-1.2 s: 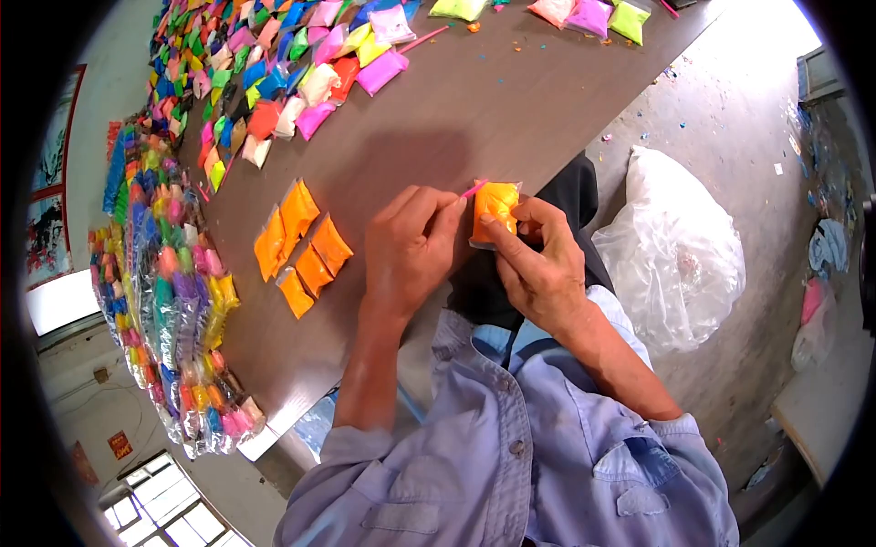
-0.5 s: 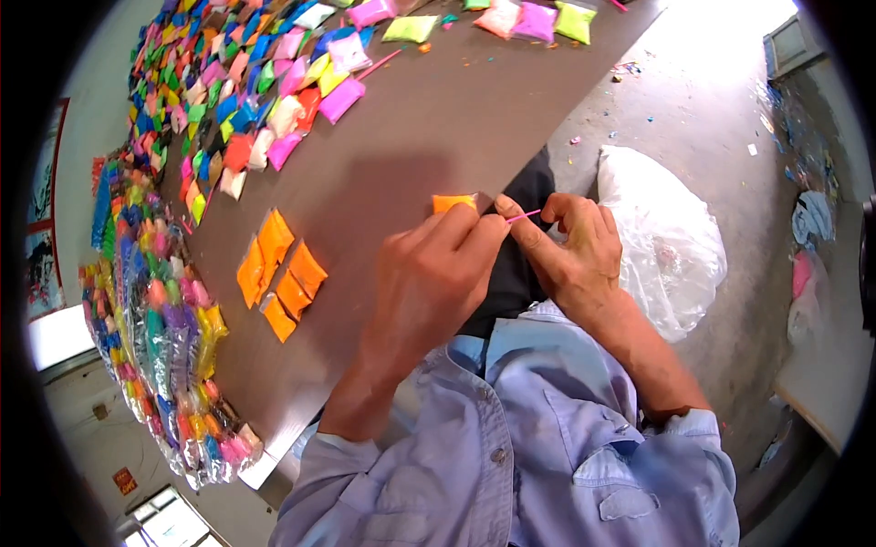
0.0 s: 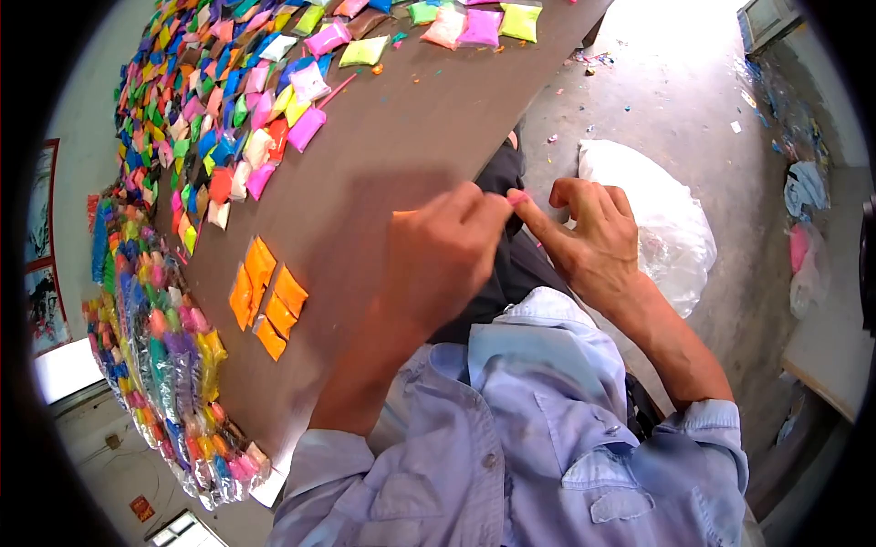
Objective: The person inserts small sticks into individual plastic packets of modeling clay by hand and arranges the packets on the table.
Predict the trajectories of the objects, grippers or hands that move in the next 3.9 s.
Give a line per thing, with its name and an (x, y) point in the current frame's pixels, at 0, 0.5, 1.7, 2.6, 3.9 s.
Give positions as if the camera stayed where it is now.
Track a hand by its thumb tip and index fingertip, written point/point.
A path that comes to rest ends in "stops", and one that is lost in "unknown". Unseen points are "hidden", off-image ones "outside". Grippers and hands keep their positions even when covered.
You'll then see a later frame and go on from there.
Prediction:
orange clay packet: (404, 215) (404, 215) (379, 243) stops
small pink stick: (517, 200) (367, 233) (392, 240) (403, 227) (405, 229)
left hand: (486, 213)/(483, 208) (361, 250)/(354, 252) (383, 252)/(376, 260) (389, 237)/(384, 243) (388, 238)/(381, 242)
right hand: (547, 224)/(513, 195) (482, 224)/(447, 204) (412, 256)/(415, 232) (411, 267)/(413, 237) (416, 258)/(413, 240)

